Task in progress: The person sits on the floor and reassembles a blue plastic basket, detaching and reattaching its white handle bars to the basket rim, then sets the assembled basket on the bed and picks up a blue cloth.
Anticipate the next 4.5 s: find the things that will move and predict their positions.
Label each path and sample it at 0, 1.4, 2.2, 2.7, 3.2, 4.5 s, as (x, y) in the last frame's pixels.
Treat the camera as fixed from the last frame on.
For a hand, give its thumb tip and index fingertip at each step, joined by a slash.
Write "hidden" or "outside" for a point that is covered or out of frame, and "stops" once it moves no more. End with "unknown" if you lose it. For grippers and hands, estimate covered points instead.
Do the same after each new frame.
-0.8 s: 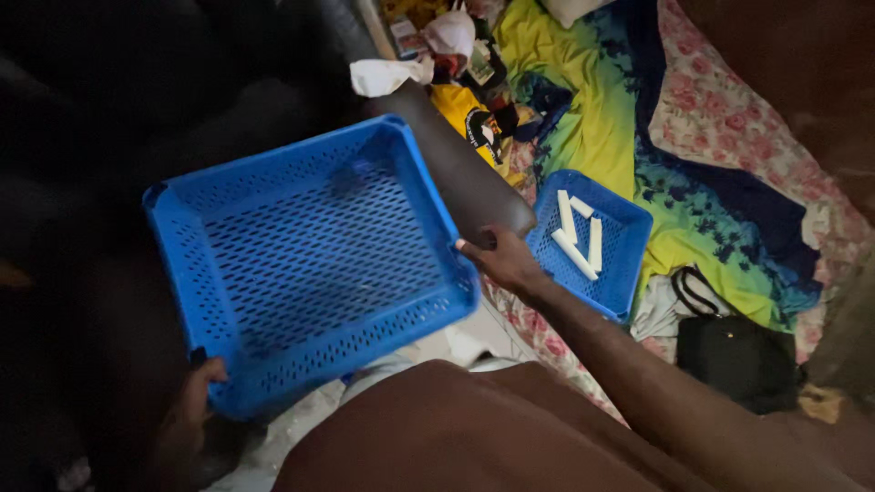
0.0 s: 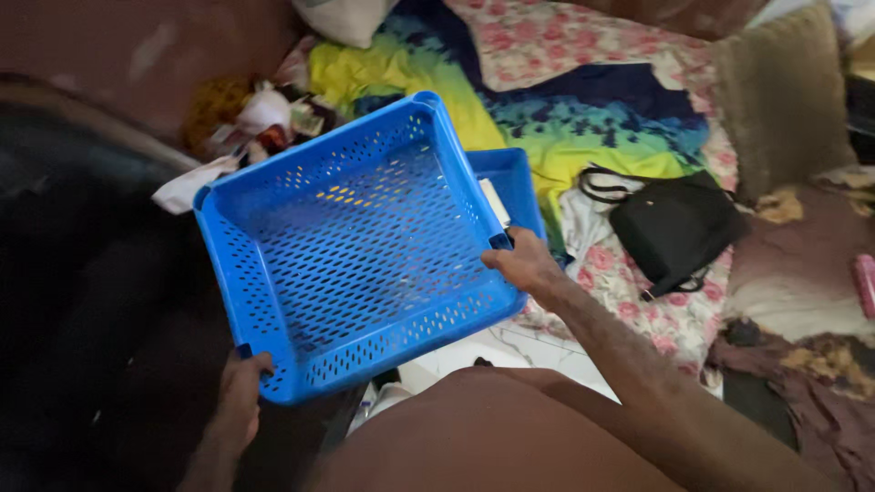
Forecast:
blue perforated plastic basket: (355, 249) (550, 172) (528, 211) (546, 228) (629, 217) (504, 202)
left hand: (269, 366)/(266, 342) (438, 174)/(439, 146) (440, 194)/(439, 181) (476, 177)/(476, 176) (526, 192)/(525, 177) (419, 193)/(418, 195)
right hand: (486, 258)/(496, 249) (660, 217)/(663, 217) (629, 226)/(639, 226) (659, 249)/(659, 275) (714, 307)/(718, 300) (592, 230)/(586, 221)

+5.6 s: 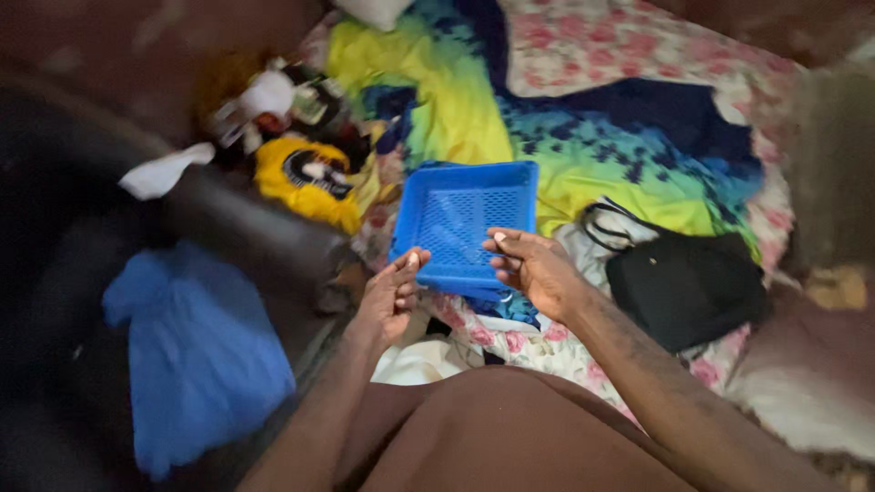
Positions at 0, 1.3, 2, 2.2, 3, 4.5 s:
blue cloth: (198, 353) (198, 353) (198, 353) (215, 345) (270, 359) (488, 345)
left hand: (409, 258)/(418, 255) (275, 380)/(270, 373) (265, 390)/(245, 382) (249, 380)/(233, 388) (258, 352)/(278, 326) (452, 267)/(461, 275)
right hand: (505, 236)/(493, 234) (256, 331)/(267, 345) (245, 334)/(260, 344) (250, 336)/(266, 346) (288, 328)/(294, 326) (499, 330)/(527, 302)

